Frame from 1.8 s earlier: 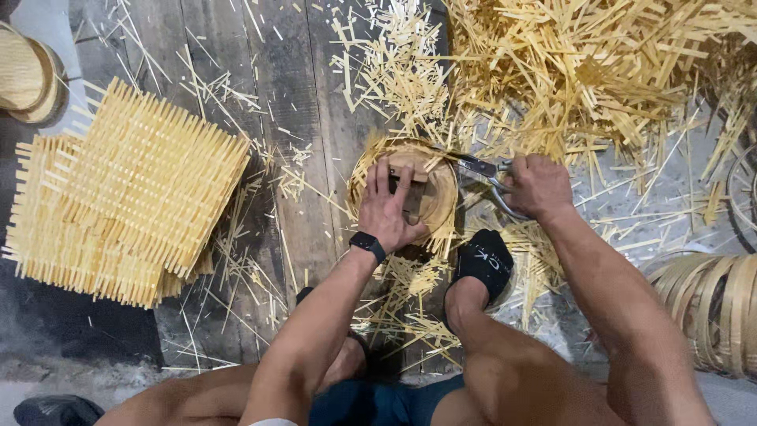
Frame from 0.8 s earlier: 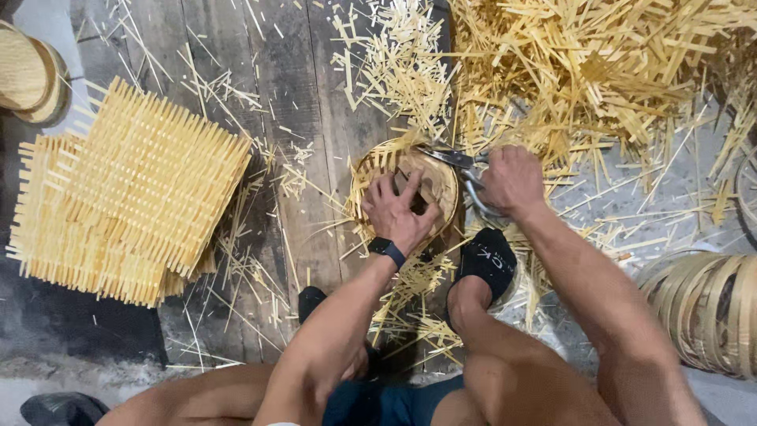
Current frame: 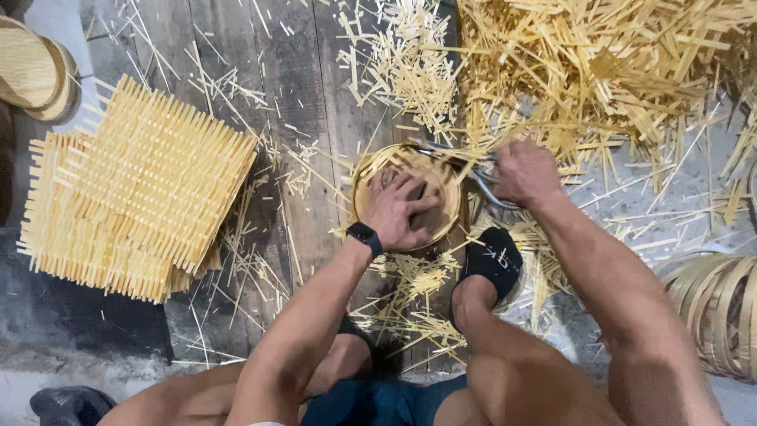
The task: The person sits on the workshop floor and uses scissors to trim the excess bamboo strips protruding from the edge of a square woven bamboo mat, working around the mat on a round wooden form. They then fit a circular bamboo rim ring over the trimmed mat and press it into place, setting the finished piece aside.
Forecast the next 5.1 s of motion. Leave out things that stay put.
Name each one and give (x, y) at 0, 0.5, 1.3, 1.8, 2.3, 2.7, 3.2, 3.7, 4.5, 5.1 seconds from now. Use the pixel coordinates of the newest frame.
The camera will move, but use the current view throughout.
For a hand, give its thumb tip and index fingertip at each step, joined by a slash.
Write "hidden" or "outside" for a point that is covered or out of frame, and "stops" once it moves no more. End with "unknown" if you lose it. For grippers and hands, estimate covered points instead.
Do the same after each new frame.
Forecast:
large metal scissors: (473, 163) (472, 166) (470, 168) (472, 165) (466, 171) (470, 163) (468, 165) (494, 151) (523, 182) (523, 182)
round wooden form: (409, 196) (414, 197) (404, 196) (406, 199) (408, 203) (404, 193) (407, 199) (408, 202) (428, 216) (423, 211)
round woven bamboo tray: (407, 196) (411, 197) (403, 196) (405, 199) (407, 203) (404, 193) (407, 199) (408, 202) (429, 213) (423, 211)
left hand: (428, 234)/(438, 198) (424, 229)/(398, 164) (417, 229)/(404, 165) (415, 235)/(417, 173) (399, 240)/(431, 187) (440, 201)/(403, 168) (427, 231)/(423, 187) (412, 245)/(430, 200) (436, 173)/(427, 161) (383, 198)/(376, 193)
right hand: (499, 170)/(509, 155) (502, 184)/(513, 156) (485, 188)/(503, 166) (485, 186)/(497, 163) (483, 187)/(504, 177) (483, 183)/(515, 184) (491, 178)/(520, 187) (503, 157)/(523, 164) (470, 203)/(473, 202) (473, 220)/(472, 220)

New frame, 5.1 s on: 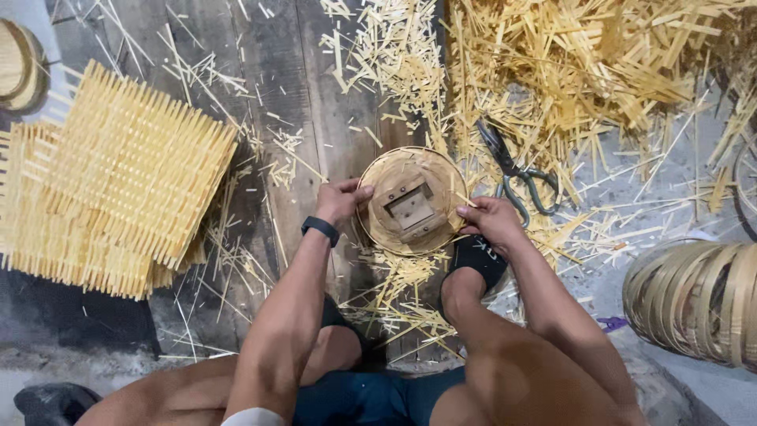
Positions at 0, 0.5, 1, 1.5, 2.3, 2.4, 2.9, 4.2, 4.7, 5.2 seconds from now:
round wooden form: (412, 201) (409, 180) (399, 178) (433, 170) (453, 177) (441, 179) (388, 172) (390, 175) hidden hidden
round woven bamboo tray: (412, 201) (409, 181) (394, 165) (435, 144) outside outside hidden hidden hidden hidden
square woven bamboo mat: hidden hidden hidden hidden hidden hidden hidden (232, 113) (396, 177) (396, 195)
left hand: (370, 188)/(363, 183) (376, 212)/(384, 207) (366, 202)/(362, 185) (420, 152)/(412, 135) (287, 97)/(303, 105) (335, 114)/(350, 126) (282, 164)/(264, 137) (284, 186)/(287, 182) (343, 183)/(325, 173) (318, 199)/(308, 192)
right hand: (461, 209)/(460, 210) (449, 211)/(444, 214) (435, 212)/(475, 155) (411, 205)/(465, 146) (471, 214)/(504, 154) (464, 214)/(490, 156) (442, 182)/(432, 184) (479, 173)/(458, 173) (461, 179)/(465, 171) (590, 217)/(615, 205)

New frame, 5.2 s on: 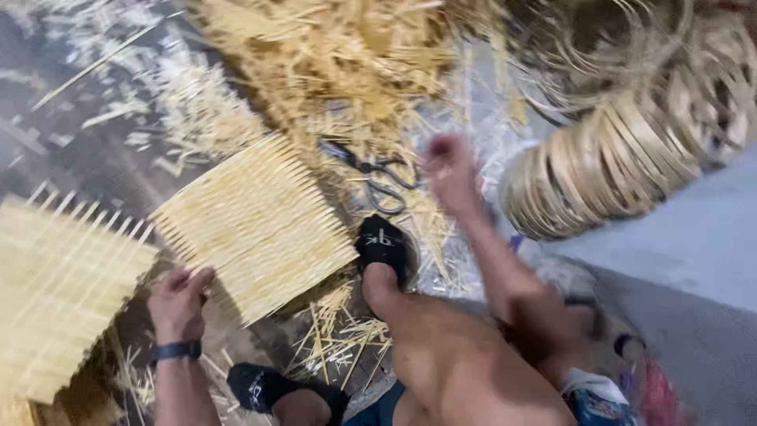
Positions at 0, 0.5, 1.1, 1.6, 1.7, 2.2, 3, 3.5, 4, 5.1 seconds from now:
thin bamboo rim ring: hidden hidden (704, 106) (653, 126) (661, 108) (298, 132) (319, 329) (228, 226) (245, 235) (266, 211)
left hand: (209, 272)/(198, 271) (153, 282)/(130, 281) (146, 285)/(125, 283) (125, 291)/(96, 291) (118, 286)/(82, 289) (208, 263)/(247, 227) (173, 265)/(228, 314) (116, 271)/(158, 260) (120, 244)/(145, 271) (216, 245)/(204, 238)
right hand: (430, 162)/(441, 144) (579, 179)/(606, 172) (700, 137)/(718, 129) (668, 155)/(691, 154) (713, 133)/(729, 129) (424, 107)/(436, 91) (238, 315)/(251, 296) (288, 147)/(269, 154) (295, 133)/(299, 171) (305, 174)/(307, 163)

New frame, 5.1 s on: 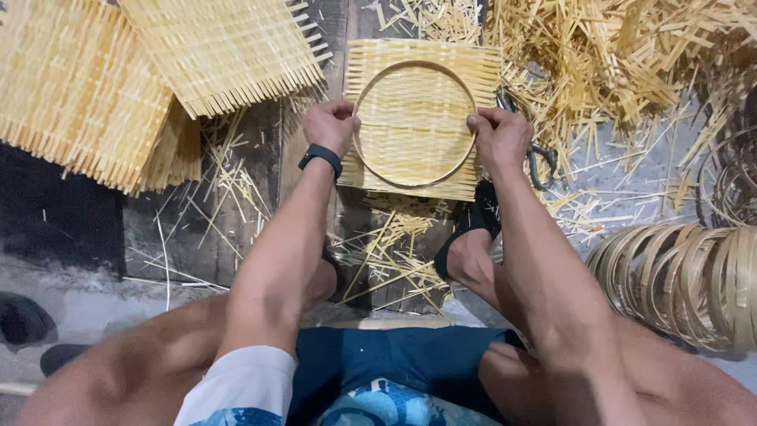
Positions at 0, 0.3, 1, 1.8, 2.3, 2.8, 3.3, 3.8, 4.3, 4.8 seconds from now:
square woven bamboo mat: (419, 118) (419, 118) (419, 118) (435, 103) (422, 120) (418, 131) (406, 139) (413, 116) (406, 121) (414, 144)
thin bamboo rim ring: (415, 123) (414, 124) (414, 127) (428, 118) (421, 124) (418, 132) (403, 144) (407, 127) (402, 125) (408, 144)
left hand: (355, 120)/(351, 108) (356, 122)/(350, 115) (359, 126)/(354, 121) (419, 63)/(418, 61) (421, 61)/(419, 68) (420, 55)/(411, 71) (378, 79)/(376, 89) (382, 62)/(375, 88) (410, 72)/(386, 76) (380, 189)/(375, 159)
right hand: (473, 117)/(480, 110) (471, 118)/(479, 112) (465, 117)/(475, 110) (384, 179)/(384, 145) (442, 66)/(439, 66) (452, 72)/(448, 100) (389, 60)/(404, 91) (371, 157)/(388, 108) (417, 140)/(417, 128) (553, 154)/(565, 149)

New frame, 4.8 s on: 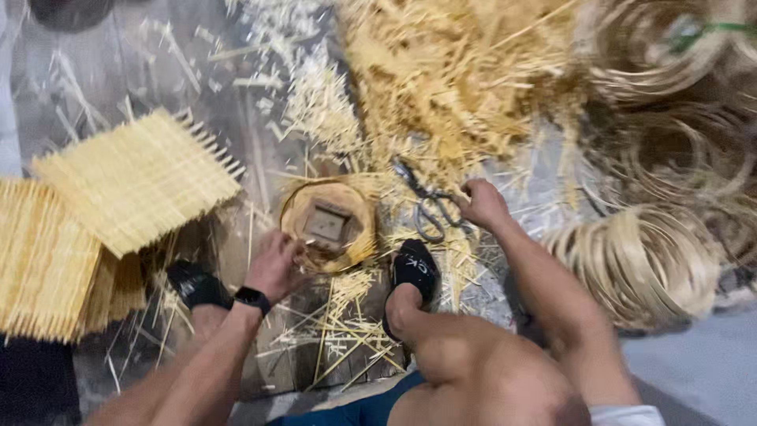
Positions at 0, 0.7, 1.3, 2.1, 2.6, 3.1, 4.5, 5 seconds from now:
large metal scissors: (425, 195) (429, 197) (428, 192) (410, 195) (391, 182) (399, 183) (385, 179) (385, 181)
round wooden form: (328, 221) (333, 207) (333, 209) (328, 200) (341, 205) stops
square woven bamboo mat: (329, 222) (334, 210) (335, 211) (330, 201) (343, 206) (332, 209) stops
thin bamboo rim ring: (328, 222) (333, 211) (333, 211) (328, 201) (341, 205) stops
left hand: (313, 268)/(301, 243) (356, 218)/(347, 182) (353, 223)/(340, 181) (360, 214)/(340, 185) (366, 226)/(353, 190) (356, 241)/(348, 191) (371, 207)/(333, 182) (366, 229)/(344, 187)
right hand: (453, 196)/(462, 190) (441, 216)/(445, 200) (415, 212)/(417, 215) (404, 215)/(429, 203) (414, 198)/(427, 182) (413, 191)/(422, 183) (402, 197)/(421, 178) (401, 192)/(416, 177)

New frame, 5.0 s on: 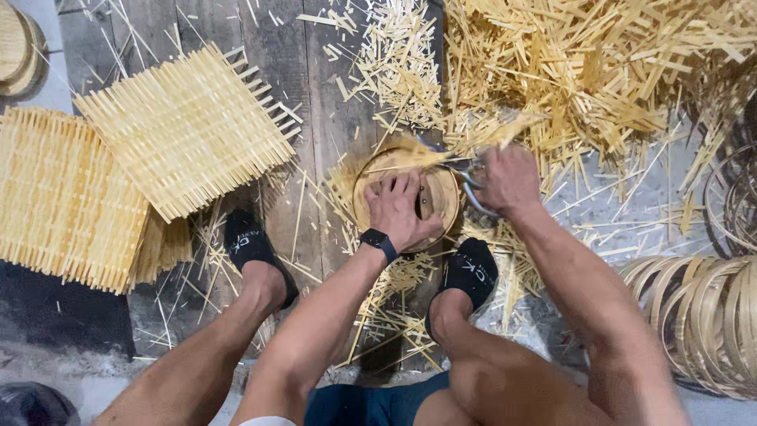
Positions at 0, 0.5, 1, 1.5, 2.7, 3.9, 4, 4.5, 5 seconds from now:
large metal scissors: (464, 167) (472, 170) (473, 171) (456, 167) (567, 266) (513, 120) (513, 141) (516, 151) (516, 151)
round wooden form: (406, 195) (400, 202) (393, 195) (406, 198) (402, 211) (403, 208) (402, 209) (415, 220) (412, 213)
square woven bamboo mat: (403, 195) (400, 201) (393, 195) (406, 198) (402, 211) (403, 208) (402, 209) (415, 220) (412, 213)
thin bamboo rim ring: (406, 195) (400, 202) (393, 195) (406, 198) (402, 211) (403, 208) (402, 209) (415, 218) (412, 213)
left hand: (434, 224)/(416, 171) (414, 243)/(430, 192) (428, 212)/(394, 165) (427, 232)/(417, 168) (406, 253)/(433, 204) (391, 169)/(377, 147) (389, 163)/(379, 152) (423, 165)/(415, 162) (371, 198)/(362, 194)
right hand: (478, 180)/(500, 165) (481, 180)/(499, 164) (482, 183)/(499, 163) (475, 182)/(499, 162) (585, 275)/(585, 262) (509, 136)/(529, 141) (506, 171)/(526, 158) (457, 195)/(462, 194) (456, 224)/(456, 229)

